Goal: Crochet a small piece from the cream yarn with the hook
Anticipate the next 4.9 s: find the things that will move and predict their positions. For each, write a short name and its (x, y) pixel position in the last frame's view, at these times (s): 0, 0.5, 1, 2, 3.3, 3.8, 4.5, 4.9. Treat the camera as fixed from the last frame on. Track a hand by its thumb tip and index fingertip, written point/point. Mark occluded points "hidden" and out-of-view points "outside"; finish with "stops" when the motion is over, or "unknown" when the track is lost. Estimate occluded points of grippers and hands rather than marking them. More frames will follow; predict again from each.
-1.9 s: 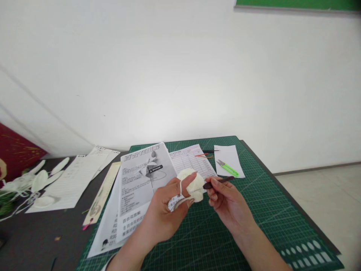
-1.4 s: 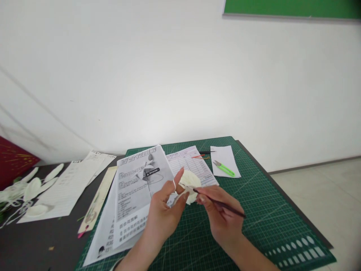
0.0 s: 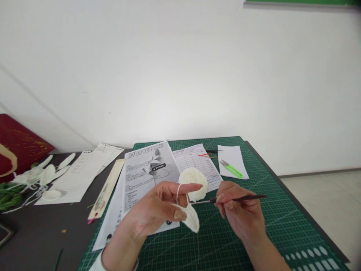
dark-handled crochet hook: (228, 199) (218, 193) (214, 183) (207, 189) (211, 188) (214, 184) (215, 208) (215, 209)
small cream crocheted petal: (190, 217) (195, 220) (199, 197) (197, 200) (198, 197) (200, 196) (197, 197) (196, 200)
left hand: (186, 218)/(198, 192) (193, 221)/(201, 199) (201, 201)/(203, 181) (204, 200)/(203, 179) (202, 201)/(200, 175) (202, 200)/(200, 174) (200, 195)/(196, 171) (197, 198)/(191, 165)
right hand: (226, 203)/(223, 204) (220, 187)/(215, 190) (214, 180)/(211, 181) (199, 193)/(199, 187) (207, 188)/(205, 183) (213, 182)/(210, 180) (208, 205)/(202, 200) (207, 211)/(206, 204)

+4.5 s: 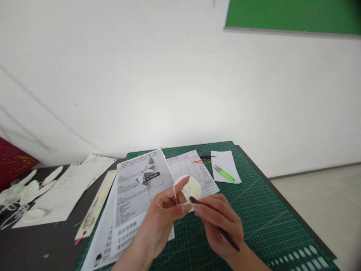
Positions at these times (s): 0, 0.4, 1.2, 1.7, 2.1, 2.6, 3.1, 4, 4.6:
dark-handled crochet hook: (208, 216) (207, 218) (205, 202) (210, 201) (214, 204) (223, 211) (207, 235) (200, 225) (213, 231)
small cream crocheted petal: (190, 206) (188, 209) (188, 222) (190, 232) (189, 235) (187, 229) (182, 211) (187, 203) (188, 200)
left hand: (192, 204)/(189, 180) (189, 207)/(183, 174) (190, 223)/(191, 180) (191, 234)/(198, 202) (189, 236)/(198, 195) (187, 230)/(193, 228) (185, 208)/(190, 191) (184, 197)/(174, 173) (185, 197)/(178, 173)
right hand: (201, 213)/(194, 210) (200, 220)/(197, 214) (206, 203)/(203, 199) (210, 196)/(206, 201) (217, 201)/(212, 205) (218, 215)/(211, 213) (200, 234)/(192, 232) (197, 231)/(186, 222) (204, 227)/(196, 218)

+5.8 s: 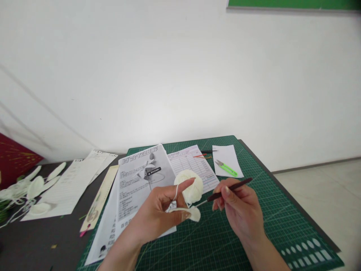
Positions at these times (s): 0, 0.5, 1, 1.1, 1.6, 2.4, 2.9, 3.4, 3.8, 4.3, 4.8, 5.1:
dark-handled crochet hook: (222, 193) (210, 184) (212, 209) (206, 215) (212, 200) (215, 197) (221, 203) (218, 198) (217, 199) (218, 203) (220, 208) (219, 206)
small cream crocheted petal: (191, 213) (188, 196) (189, 193) (188, 192) (189, 200) (184, 210) (184, 218) (181, 204) (184, 216) (180, 228) (179, 237) (179, 236)
left hand: (192, 214)/(186, 216) (190, 196)/(190, 173) (189, 187)/(178, 163) (188, 187)/(177, 163) (187, 200)/(185, 168) (179, 212)/(188, 177) (175, 220)/(191, 184) (189, 204)/(188, 176) (187, 218)/(191, 180) (177, 232)/(197, 189) (175, 242)/(199, 198) (176, 245)/(199, 198)
right hand: (223, 187)/(219, 191) (211, 179)/(206, 181) (202, 204)/(198, 198) (201, 209)/(194, 202) (205, 203)/(204, 200) (216, 197)/(215, 193) (221, 205)/(218, 206) (219, 200)/(217, 199) (218, 202)/(215, 200) (218, 208)/(214, 207) (221, 216)/(217, 218) (220, 213)/(216, 210)

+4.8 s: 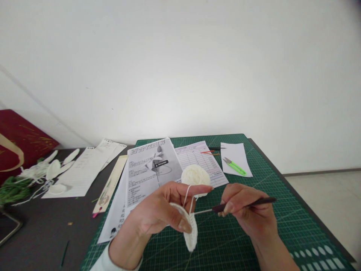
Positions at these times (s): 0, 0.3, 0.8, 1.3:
dark-handled crochet hook: (234, 205) (232, 204) (234, 206) (232, 196)
small cream crocheted petal: (190, 229) (190, 229) (189, 231) (193, 203)
left hand: (186, 234)/(210, 194) (187, 236)/(211, 194) (189, 240)/(211, 197) (200, 207)/(205, 177)
right hand: (234, 213)/(230, 215) (233, 210)/(229, 207) (235, 211)/(230, 211) (228, 200)/(227, 194)

